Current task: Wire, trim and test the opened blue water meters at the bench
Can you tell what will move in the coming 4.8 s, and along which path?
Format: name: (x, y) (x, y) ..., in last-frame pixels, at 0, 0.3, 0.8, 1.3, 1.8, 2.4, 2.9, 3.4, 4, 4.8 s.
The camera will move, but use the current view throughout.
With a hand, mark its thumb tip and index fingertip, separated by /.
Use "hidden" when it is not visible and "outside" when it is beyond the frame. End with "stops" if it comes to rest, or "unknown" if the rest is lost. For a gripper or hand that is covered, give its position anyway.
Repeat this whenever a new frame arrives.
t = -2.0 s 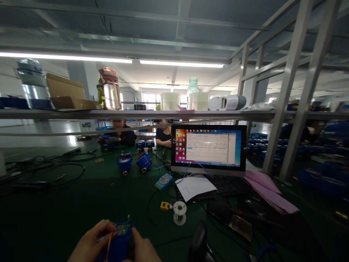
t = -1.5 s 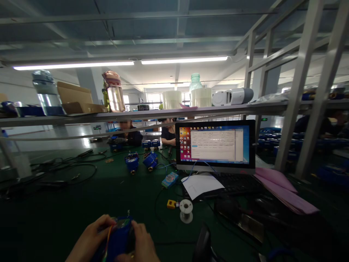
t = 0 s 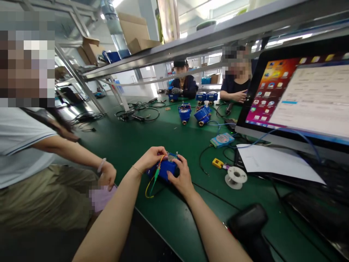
opened blue water meter: (164, 168) (165, 168) (162, 167) (167, 169) (162, 167) (157, 170) (157, 171) (158, 171) (159, 171) (164, 165)
test cable with orange, yellow and green leads: (158, 168) (160, 164) (157, 148) (164, 152) (156, 165) (145, 188) (145, 189) (147, 189) (148, 187) (156, 167)
left hand: (169, 157)/(166, 158) (170, 150)/(165, 151) (162, 131)/(158, 134) (165, 135)/(163, 135) (166, 150)/(163, 150) (153, 171)/(151, 175) (152, 172)/(151, 176) (152, 170)/(153, 175) (154, 170)/(154, 174) (163, 160)/(163, 162)
right hand: (169, 173)/(172, 161) (169, 173)/(172, 161) (170, 173)/(172, 161) (170, 173)/(172, 161) (169, 176)/(170, 163) (163, 184)/(165, 170) (162, 185)/(163, 172) (163, 185)/(164, 171) (164, 184)/(165, 170) (167, 174)/(174, 159)

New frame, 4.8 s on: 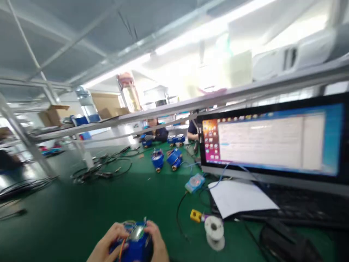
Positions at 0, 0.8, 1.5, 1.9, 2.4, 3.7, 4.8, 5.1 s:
opened blue water meter: (134, 244) (141, 240) (138, 245) (132, 242) (142, 212) (168, 170) stops
test cable with orange, yellow and green leads: (121, 253) (128, 244) (127, 249) (129, 248) (129, 248) (164, 168) stops
left hand: (131, 236)/(133, 237) (134, 224)/(139, 227) (135, 224)/(139, 226) (129, 243)/(125, 222) (141, 214)/(136, 200) (168, 172)/(164, 162) stops
right hand: (138, 259)/(146, 227) (142, 249)/(155, 219) (141, 249)/(154, 220) (143, 250)/(155, 220) (151, 209)/(161, 196) (171, 162)/(172, 159) (171, 159)/(171, 161) (171, 159)/(171, 161)

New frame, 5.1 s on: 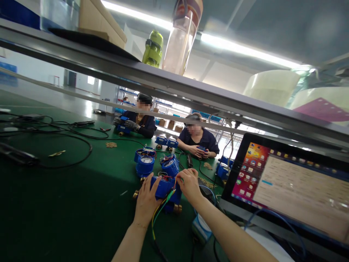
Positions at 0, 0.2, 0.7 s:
test cable with orange, yellow and green leads: (173, 191) (175, 190) (181, 180)
right hand: (178, 176)/(176, 180) (179, 177)/(175, 179) (186, 166)/(184, 168)

